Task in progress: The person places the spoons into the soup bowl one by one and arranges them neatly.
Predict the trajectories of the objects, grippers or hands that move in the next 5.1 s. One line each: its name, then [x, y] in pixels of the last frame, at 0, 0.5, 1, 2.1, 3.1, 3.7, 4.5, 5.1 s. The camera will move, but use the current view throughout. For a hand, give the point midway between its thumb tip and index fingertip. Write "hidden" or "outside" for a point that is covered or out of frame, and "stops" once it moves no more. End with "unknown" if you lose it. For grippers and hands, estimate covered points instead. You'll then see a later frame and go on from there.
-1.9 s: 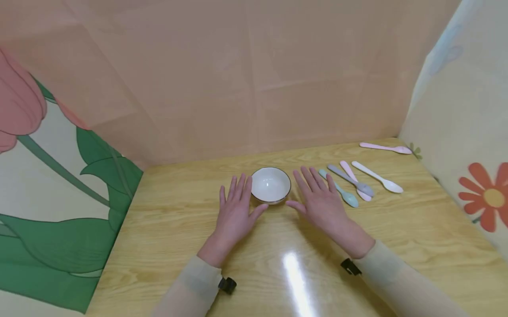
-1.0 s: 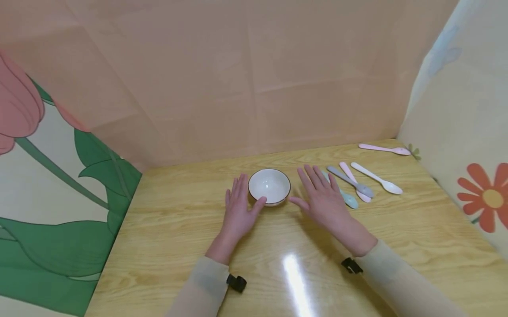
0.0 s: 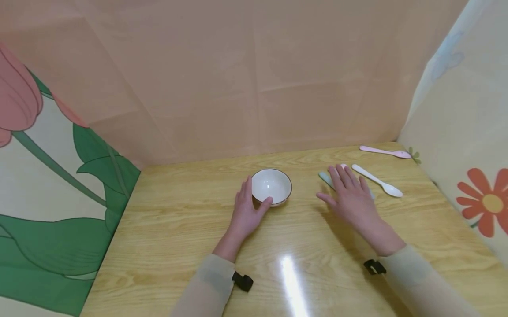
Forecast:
light teal plastic spoon: [329, 181] [329, 181] [329, 181] [334, 188] [333, 193] [331, 191] [324, 176] [316, 179]
right hand: [334, 181] [339, 181] [341, 182] [343, 185] [345, 196] [339, 187] [335, 174] [323, 173]

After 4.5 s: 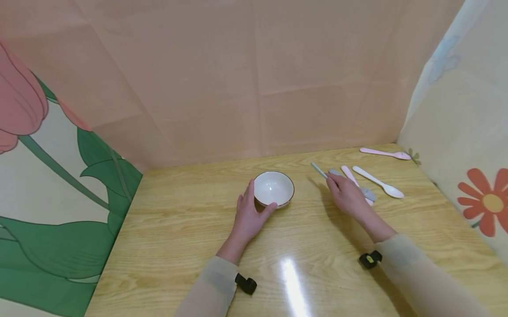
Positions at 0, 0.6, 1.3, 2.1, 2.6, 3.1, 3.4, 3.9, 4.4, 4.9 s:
light teal plastic spoon: [325, 177] [318, 179] [297, 174] [276, 180] [272, 184] stops
right hand: [336, 175] [324, 175] [305, 166] [283, 172] [279, 176] [278, 178] [279, 178] [284, 173] [304, 164] [332, 155]

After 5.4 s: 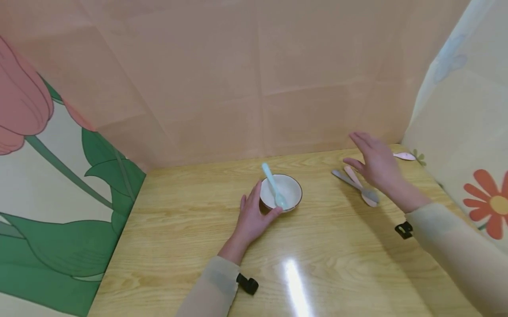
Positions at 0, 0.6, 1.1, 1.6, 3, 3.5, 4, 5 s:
pink plastic spoon: [398, 155] [398, 155] [398, 155] [398, 155] [389, 153] [388, 155] [387, 155] [383, 168]
right hand: [358, 149] [379, 141] [390, 144] [396, 150] [393, 158] [392, 159] [393, 162] [393, 165]

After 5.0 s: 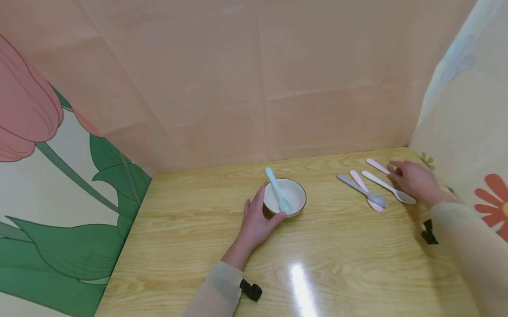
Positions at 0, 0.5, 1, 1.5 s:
right hand: [400, 169] [403, 169] [402, 165] [391, 156]

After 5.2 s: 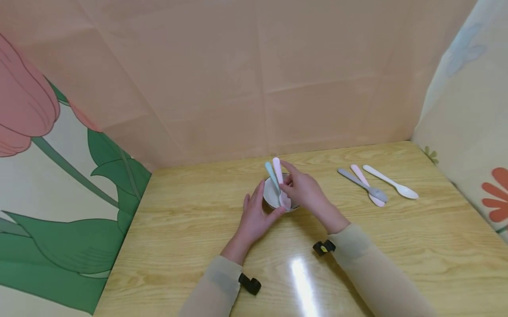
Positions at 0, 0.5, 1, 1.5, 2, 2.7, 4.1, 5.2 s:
right hand: [290, 173] [290, 174] [289, 175] [289, 180] [287, 182] [290, 177] [348, 168] [370, 176]

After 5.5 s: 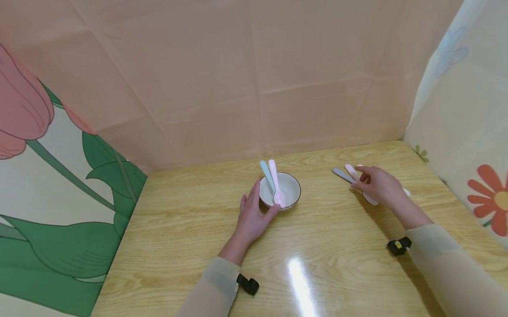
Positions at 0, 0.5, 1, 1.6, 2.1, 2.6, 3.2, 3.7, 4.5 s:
gray plastic spoon: [352, 180] [352, 180] [356, 184] [356, 184] [355, 185] [352, 180] [350, 176] [340, 175] [318, 167]
right hand: [363, 177] [361, 179] [361, 180] [360, 183] [361, 185] [361, 180] [357, 170] [348, 165] [332, 158]

